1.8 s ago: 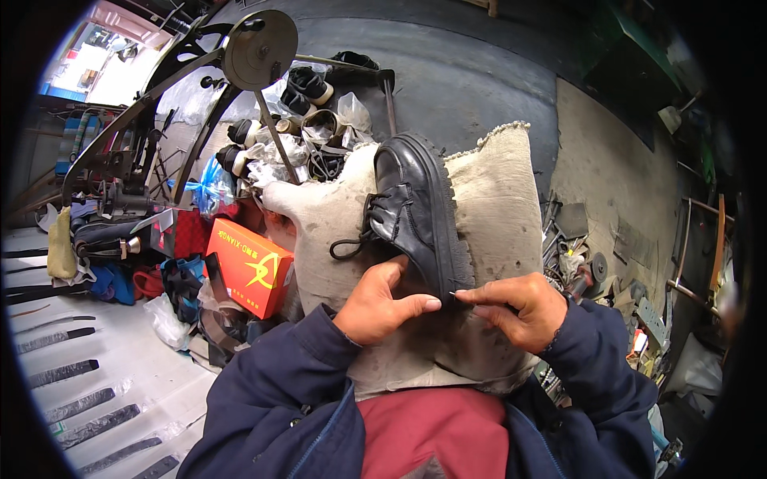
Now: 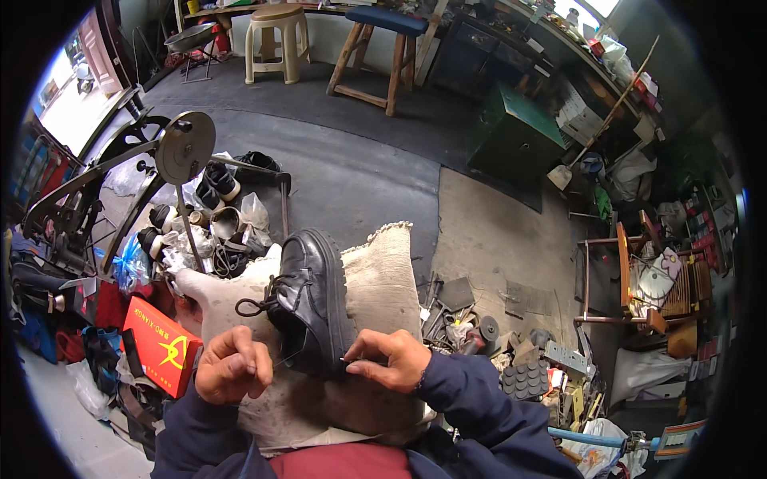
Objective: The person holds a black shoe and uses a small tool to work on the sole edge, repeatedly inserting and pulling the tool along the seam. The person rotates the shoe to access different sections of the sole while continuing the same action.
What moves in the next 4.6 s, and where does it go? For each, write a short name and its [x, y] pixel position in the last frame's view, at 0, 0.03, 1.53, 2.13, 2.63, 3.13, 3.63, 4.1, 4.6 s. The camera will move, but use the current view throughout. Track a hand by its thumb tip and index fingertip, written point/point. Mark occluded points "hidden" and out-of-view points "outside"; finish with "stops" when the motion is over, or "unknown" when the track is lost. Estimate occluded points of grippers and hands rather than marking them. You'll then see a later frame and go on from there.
small metal stitching awl: [352, 362] [351, 362] [387, 342] [401, 356] [356, 347] [359, 349] [343, 366] [346, 350] [525, 305]
thin black sewing thread: [285, 359] [286, 359] [359, 341] [369, 351] [278, 346] [252, 319] [329, 365] [322, 344] [422, 338]
left hand: [254, 354]/[256, 363] [258, 358]/[260, 366] [298, 343]/[309, 344] [311, 335]/[311, 342] [236, 330]/[250, 351] [191, 270]/[204, 299] [333, 355]/[337, 348] [315, 348]/[314, 343] [318, 346]/[315, 339]
right hand: [352, 367]/[352, 357] [351, 367]/[351, 357] [372, 357]/[409, 342] [418, 353]/[413, 367] [321, 368]/[354, 349] [325, 367]/[356, 348] [348, 375]/[347, 360] [366, 361]/[364, 353] [544, 285]/[523, 270]

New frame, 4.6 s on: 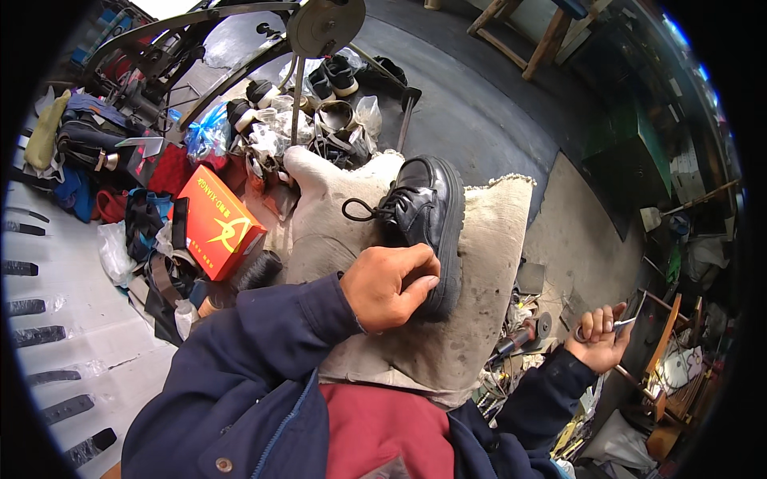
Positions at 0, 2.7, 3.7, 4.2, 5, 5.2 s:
small metal stitching awl: [614, 326] [472, 302] [495, 316] [507, 296] [449, 325] [444, 326]
thin black sewing thread: [515, 311] [501, 277] hidden hidden [394, 260] [372, 267]
right hand: [635, 316]/[627, 293] [460, 301]/[464, 303] [483, 304]/[477, 312] [497, 284]/[483, 290] [413, 315]/[450, 328] [410, 316]/[445, 331]

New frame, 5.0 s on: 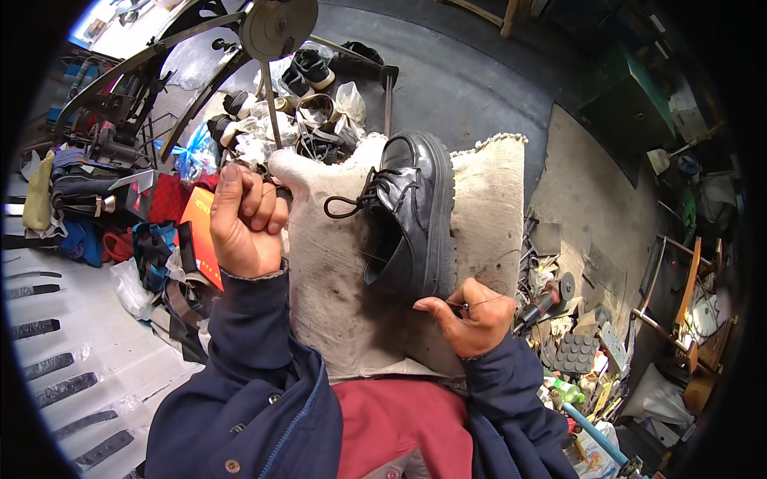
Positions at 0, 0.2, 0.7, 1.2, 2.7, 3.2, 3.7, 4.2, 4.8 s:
small metal stitching awl: [459, 307] [454, 309] [453, 303] [469, 299] [442, 300] [440, 295] [441, 305] [445, 290] [543, 275]
thin black sewing thread: [372, 256] [356, 266] [478, 297] [503, 273] stops
left hand: [223, 172]/[242, 187] [219, 207]/[234, 223] [237, 224]/[240, 225] [413, 303]/[386, 271] [423, 299]/[419, 279] [423, 299]/[420, 279] [422, 299]/[420, 279] [424, 300]/[423, 277] [432, 298]/[404, 273]
right hand: [420, 302]/[460, 310] [416, 303]/[455, 314] [416, 301]/[457, 307] [457, 291]/[466, 293] [448, 320]/[444, 285] [447, 316]/[442, 285] [441, 308]/[446, 282] [452, 310]/[448, 284] [535, 279]/[531, 283]

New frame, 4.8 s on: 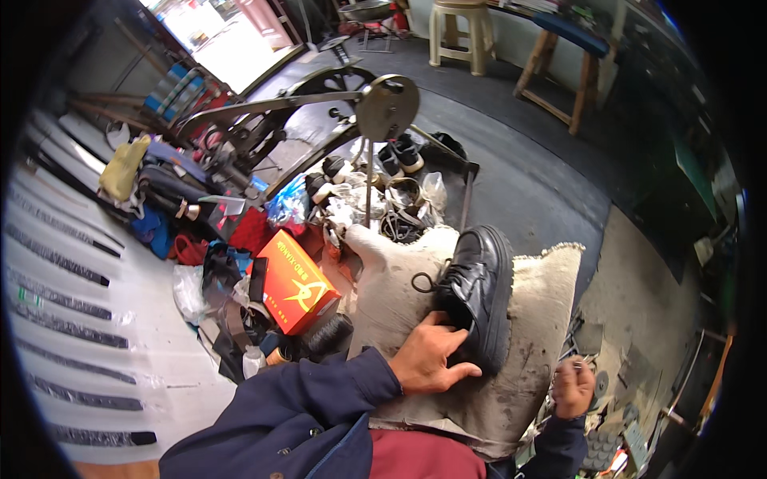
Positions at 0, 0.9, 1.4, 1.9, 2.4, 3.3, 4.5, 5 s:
black leather shoe: [476, 297] [484, 305] [476, 322] [477, 320] [477, 318] [474, 310] [487, 315] [486, 320]
small metal stitching awl: [576, 366] [544, 372] [573, 366] [495, 372] [491, 372] [489, 371] [508, 372] [515, 375]
left hand: [476, 370]/[458, 346] [495, 377]/[489, 355] [483, 356]/[486, 335] [477, 355]/[484, 332] [475, 363]/[483, 336] [473, 369]/[481, 344] [454, 343]/[469, 339] [422, 340]/[425, 339]
right hand: [568, 369]/[564, 373] [521, 374]/[531, 367] [571, 379]/[579, 358] [506, 398]/[501, 366] [509, 410]/[498, 370] [504, 387]/[490, 367] [501, 379]/[501, 368] [503, 380]/[507, 366]

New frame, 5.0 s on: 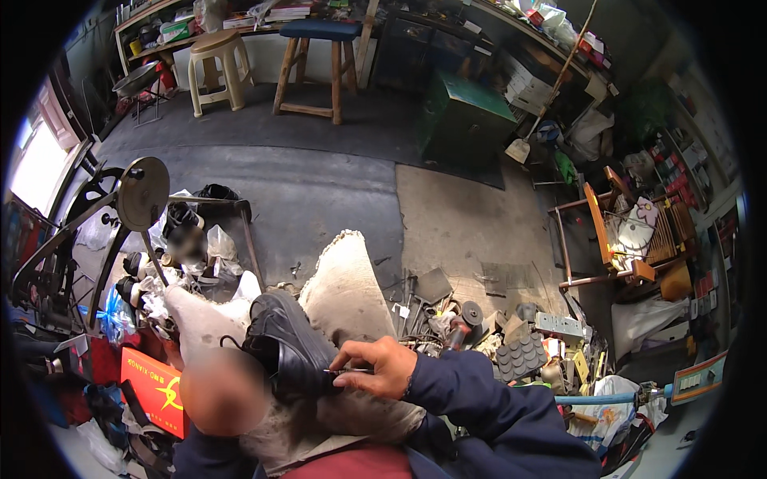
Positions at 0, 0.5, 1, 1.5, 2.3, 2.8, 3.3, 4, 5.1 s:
small metal stitching awl: [348, 371] [339, 369] [331, 373] [340, 364] [369, 383] [310, 357] [329, 365] [311, 392] [426, 342]
thin black sewing thread: hidden hidden hidden hidden hidden [231, 388] [217, 367] [298, 393] [356, 370]
left hand: [242, 390]/[246, 387] [296, 366]/[302, 366] [294, 379]/[301, 373] [289, 380]/[300, 379] [278, 363]/[276, 360] [210, 359]/[215, 378] [129, 331]/[146, 346] [300, 374]/[312, 368] [295, 364]/[292, 359]
right hand: [339, 382]/[335, 368] [337, 378]/[336, 365] [322, 387]/[335, 366] [325, 385]/[360, 353] [343, 393]/[358, 385] [290, 390]/[315, 356] [301, 385]/[327, 364] [322, 396]/[320, 384] [405, 349]/[397, 349]

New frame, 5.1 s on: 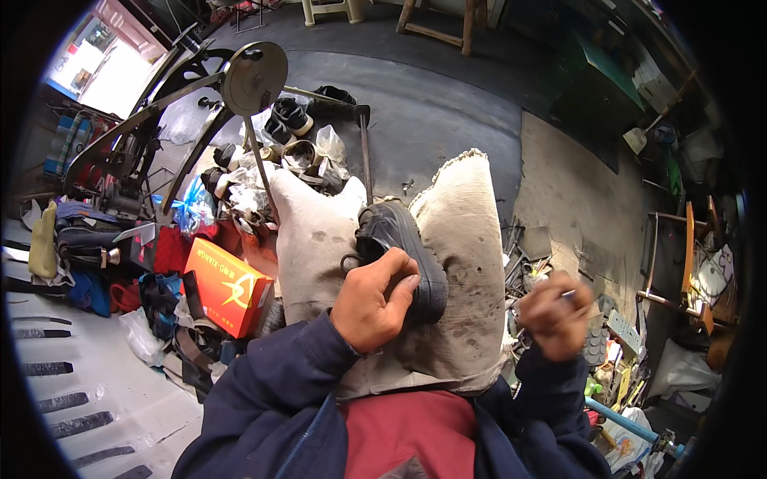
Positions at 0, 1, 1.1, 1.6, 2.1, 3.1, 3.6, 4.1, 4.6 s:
black leather shoe: [403, 251] [416, 266] [416, 268] [401, 259] [399, 258] [400, 256] [406, 256] [399, 258] [396, 257]
small metal stitching awl: [566, 296] [470, 294] [483, 296] [459, 291] [457, 317] [452, 315] [486, 306] [455, 332] [429, 316]
thin black sewing thread: [473, 305] hidden hidden [313, 259] [315, 273] [413, 274] [459, 273] stops
left hand: [414, 283]/[411, 276] [364, 259]/[373, 271] [325, 242]/[345, 259] [197, 225]/[219, 231] [175, 209]/[189, 226] [225, 273]/[216, 260] [418, 320]/[412, 291] [408, 319]/[408, 294] [409, 320]/[409, 299]
right hand: [544, 297]/[534, 294] [452, 300]/[457, 298] [465, 294]/[460, 300] [413, 316]/[460, 302] [411, 319]/[453, 324] [413, 319]/[451, 322] [466, 297]/[469, 303] [467, 340]/[458, 304] [451, 345]/[434, 313]

